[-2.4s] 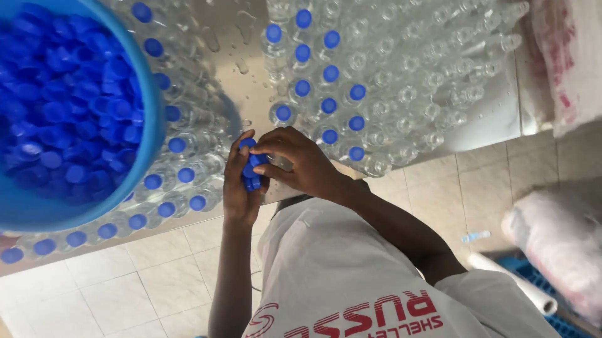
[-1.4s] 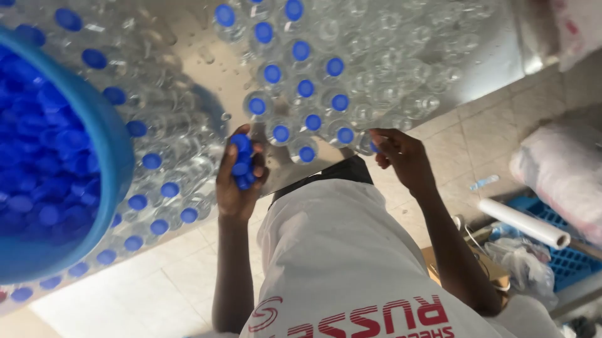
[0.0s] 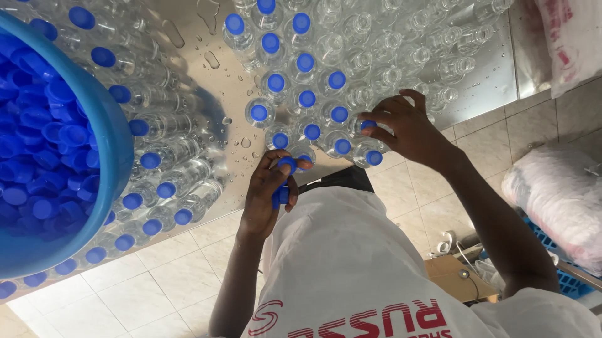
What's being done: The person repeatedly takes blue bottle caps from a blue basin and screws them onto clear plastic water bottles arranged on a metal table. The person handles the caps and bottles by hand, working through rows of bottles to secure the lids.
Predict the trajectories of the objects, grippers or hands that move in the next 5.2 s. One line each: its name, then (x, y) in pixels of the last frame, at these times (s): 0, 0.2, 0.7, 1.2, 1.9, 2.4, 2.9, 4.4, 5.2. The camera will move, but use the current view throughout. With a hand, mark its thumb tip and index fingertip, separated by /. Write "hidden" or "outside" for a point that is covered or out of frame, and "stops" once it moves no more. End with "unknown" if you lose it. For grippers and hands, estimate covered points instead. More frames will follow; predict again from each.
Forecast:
handful of blue caps: (283, 183) (299, 181) (328, 171) (279, 179) (278, 174) (312, 169) (239, 189) (252, 177) (275, 141)
blue bottle cap: hidden (307, 166) (345, 156) (363, 96) stops
blue bottle cap: hidden hidden hidden hidden (284, 159) (319, 143) (334, 42) stops
left hand: (288, 167)/(291, 154) (310, 175)/(313, 162) (352, 165)/(351, 159) (283, 162)/(294, 137) (273, 153)/(289, 138) (302, 134)/(317, 121) (223, 165)/(239, 163) (255, 170)/(247, 155) (259, 130)/(276, 118)
right hand: (363, 133)/(361, 120) (362, 134)/(360, 122) (354, 173)/(346, 146) (363, 110)/(356, 87) (359, 99)/(358, 90) (315, 158)/(308, 130) (327, 59)/(324, 37) outside (289, 1)/outside

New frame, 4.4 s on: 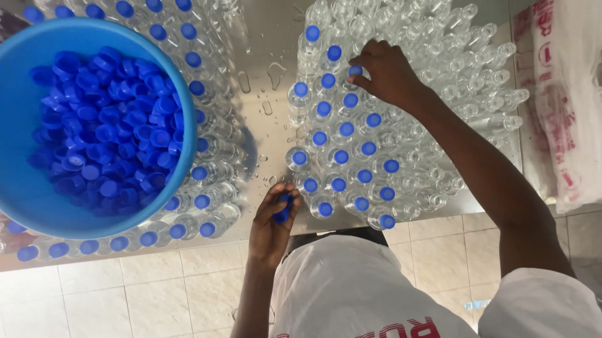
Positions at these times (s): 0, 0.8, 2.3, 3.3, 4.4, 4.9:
handful of blue caps: (282, 208) (311, 182) hidden hidden hidden hidden
blue bottle cap: hidden hidden (334, 180) (391, 134) (390, 141) (389, 140)
left hand: (286, 203)/(283, 189) (301, 171)/(316, 165) (341, 189)/(326, 157) (144, 199)/(141, 180) (183, 124)/(167, 94) (48, 104)/(50, 105)
right hand: (350, 79)/(350, 65) (349, 85)/(352, 64) (360, 156)/(354, 127) (390, 140)/(382, 131) stops

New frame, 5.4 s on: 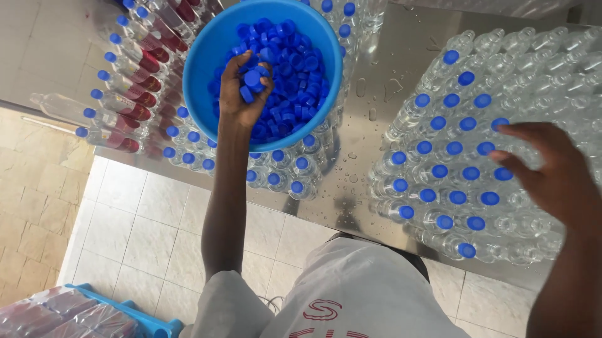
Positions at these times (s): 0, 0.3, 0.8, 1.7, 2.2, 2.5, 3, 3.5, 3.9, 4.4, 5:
handful of blue caps: (251, 81) (252, 84) (299, 93) (366, 151) (392, 172) (408, 184) (435, 202) (440, 214) (441, 216) (436, 211) (472, 214)
blue bottle cap: hidden hidden hidden (559, 214) (504, 255) (499, 253) (504, 253) stops
blue bottle cap: hidden hidden hidden hidden hidden hidden hidden hidden (514, 236) (509, 225) (515, 223)
left hand: (248, 54)/(247, 53) (249, 57)/(255, 48) (298, 60)/(311, 58) (367, 135)/(374, 129) (396, 155)/(406, 151) (413, 165)/(423, 165) (441, 180)/(451, 185) (444, 197)/(454, 203) (441, 194)/(450, 200) (436, 192)/(443, 195) (473, 192)/(481, 197)
right hand: (494, 158)/(497, 129) (382, 150)/(375, 124) (309, 75)/(297, 60) (554, 216)/(546, 204) (507, 256)/(507, 248) (505, 249)/(499, 244) (486, 253)/(497, 246) (430, 229)/(430, 217) (497, 239)/(511, 221) (503, 228)/(506, 217) (512, 226)/(514, 212)

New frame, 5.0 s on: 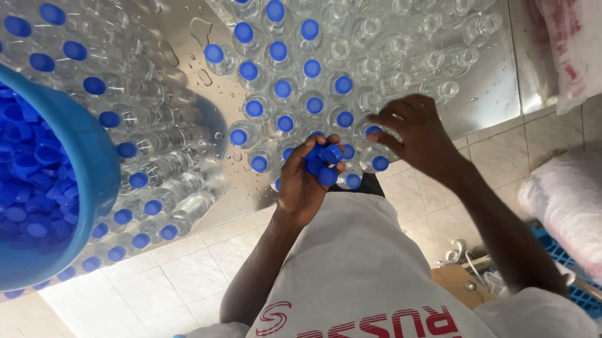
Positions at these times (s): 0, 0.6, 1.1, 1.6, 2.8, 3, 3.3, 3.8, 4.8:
handful of blue caps: (324, 163) (362, 152) (313, 185) (331, 179) (328, 173) (330, 171) (339, 165) (347, 161) hidden
blue bottle cap: hidden (373, 141) (372, 103) (374, 97) (375, 103) stops
blue bottle cap: hidden hidden hidden hidden hidden hidden (344, 134) (374, 70) (373, 70)
left hand: (313, 139)/(323, 140) (351, 129)/(359, 133) (292, 164)/(317, 165) (323, 161)/(341, 157) (326, 151)/(330, 121) (330, 144)/(326, 119) (332, 133)/(339, 112) (329, 124)/(357, 116) (367, 153)/(341, 106)
right hand: (371, 140)/(368, 122) (377, 148)/(367, 131) (365, 113)/(363, 97) (370, 109)/(367, 95) (343, 51)/(335, 41) (343, 52)/(337, 43) (347, 75)/(337, 49) (374, 83)/(366, 60) (376, 146)/(349, 133)

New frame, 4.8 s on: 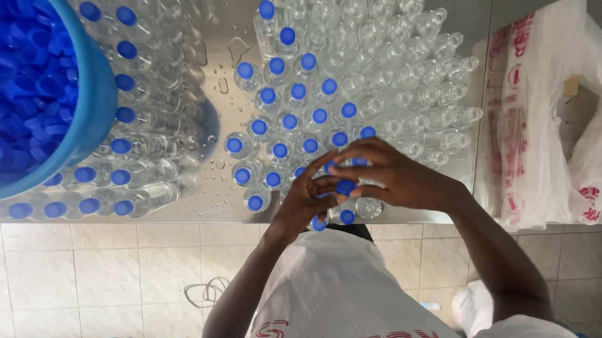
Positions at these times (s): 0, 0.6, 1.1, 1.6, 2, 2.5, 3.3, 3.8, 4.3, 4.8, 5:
blue bottle cap: (345, 187) (296, 8) outside outside outside stops
blue bottle cap: hidden (276, 213) (251, 208) (250, 189) (261, 167) (288, 32) (292, 8) (290, 10) stops
left hand: (342, 198)/(333, 152) (279, 203)/(278, 174) (245, 207)/(238, 193) (242, 187)/(240, 177) (249, 166)/(253, 145) (231, 160)/(250, 131) outside (51, 92)/outside outside outside outside
right hand: (352, 194)/(334, 175) (292, 25)/(285, 1) outside outside (264, 41)/(251, 10) (290, 52)/(284, 31) (290, 3)/(297, 2) (293, 3)/outside (370, 19)/(367, 15) (372, 78)/(364, 66) (341, 112)/(333, 92)

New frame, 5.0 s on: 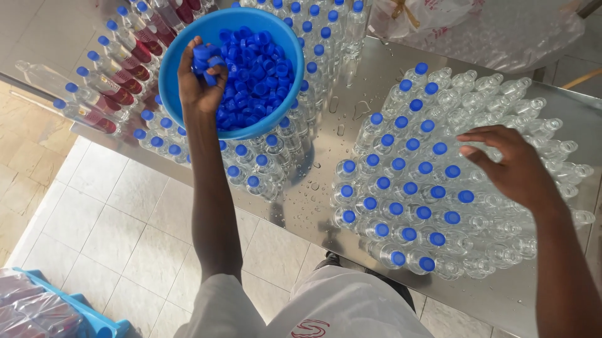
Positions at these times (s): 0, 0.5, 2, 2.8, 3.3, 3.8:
handful of blue caps: (207, 62) (331, 137) (397, 217) (414, 222) (403, 211) (416, 219)
left hand: (192, 43)/(196, 40) (322, 116)/(335, 109) (399, 202)/(408, 196) (419, 205)/(429, 202) (402, 196)/(410, 191) (417, 205)/(425, 201)
right hand: (464, 152)/(457, 139) (366, 130)/(362, 109) (465, 243)/(468, 235) (405, 244)/(409, 232) (453, 267)/(466, 259) (463, 265)/(459, 260)

